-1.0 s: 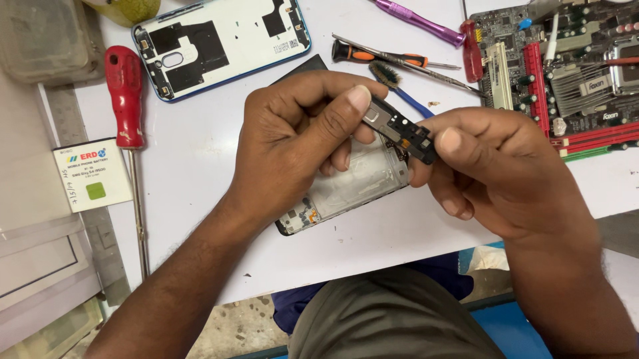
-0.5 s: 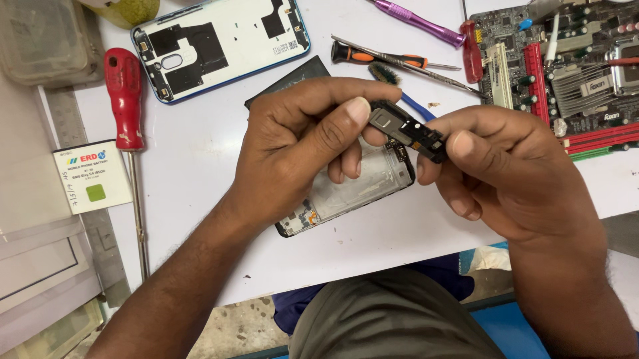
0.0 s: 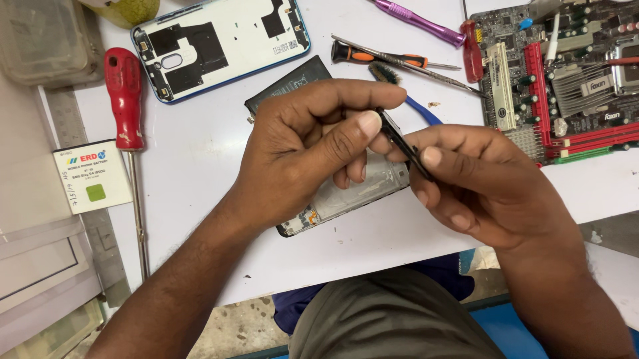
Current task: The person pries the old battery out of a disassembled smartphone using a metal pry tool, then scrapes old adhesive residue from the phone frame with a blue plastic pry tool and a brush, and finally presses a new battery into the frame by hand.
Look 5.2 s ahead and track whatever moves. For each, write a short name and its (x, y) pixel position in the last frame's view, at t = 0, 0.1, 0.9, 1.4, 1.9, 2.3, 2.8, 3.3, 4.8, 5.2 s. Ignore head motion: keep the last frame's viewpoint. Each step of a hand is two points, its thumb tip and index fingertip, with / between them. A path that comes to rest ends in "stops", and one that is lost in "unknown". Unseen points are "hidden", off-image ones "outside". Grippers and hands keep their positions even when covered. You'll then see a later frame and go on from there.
small black phone speaker module: (403, 143) (401, 142) (410, 120) (388, 148) (393, 163) (418, 144) (404, 156) (400, 157) (398, 155) (407, 149)
disassembled smartphone frame with silver interior: (346, 194) (346, 194) (346, 194) (346, 194) (346, 194) (346, 194) (378, 173) (376, 173) (372, 177) (378, 174)
left hand: (365, 122)/(386, 100) (368, 126)/(386, 99) (394, 157)/(408, 138) (393, 141)/(388, 125) (391, 155)/(386, 88) (399, 177)/(394, 97) (381, 203)/(383, 104) (383, 203)/(383, 105) (380, 202)/(384, 134) (384, 194)/(386, 122)
right hand: (436, 151)/(401, 154) (433, 150)/(402, 150) (424, 153)/(417, 152) (395, 188)/(407, 137) (387, 214)/(396, 119) (413, 198)/(422, 109) (419, 199)/(397, 124) (415, 193)/(395, 121) (432, 174)/(416, 151) (424, 164)/(428, 134)

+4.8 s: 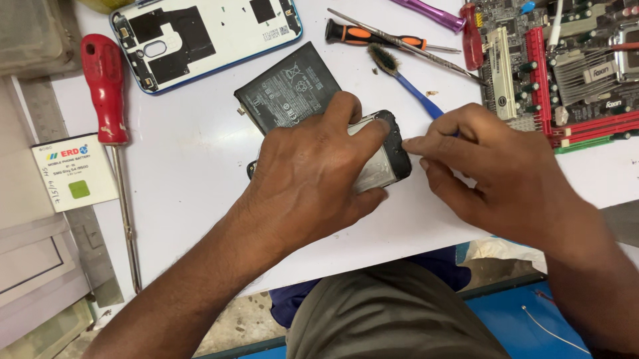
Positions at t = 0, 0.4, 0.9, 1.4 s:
small black phone speaker module: (394, 147) (403, 141) (413, 141) (398, 168)
disassembled smartphone frame with silver interior: (367, 171) (373, 167) (368, 166) (355, 197)
left hand: (376, 196)/(379, 126) (380, 187)/(381, 112) (399, 182)/(389, 110) (386, 171)/(388, 163)
right hand: (429, 166)/(413, 142) (421, 156)/(425, 125) (411, 165)/(406, 169) (392, 194)/(393, 201)

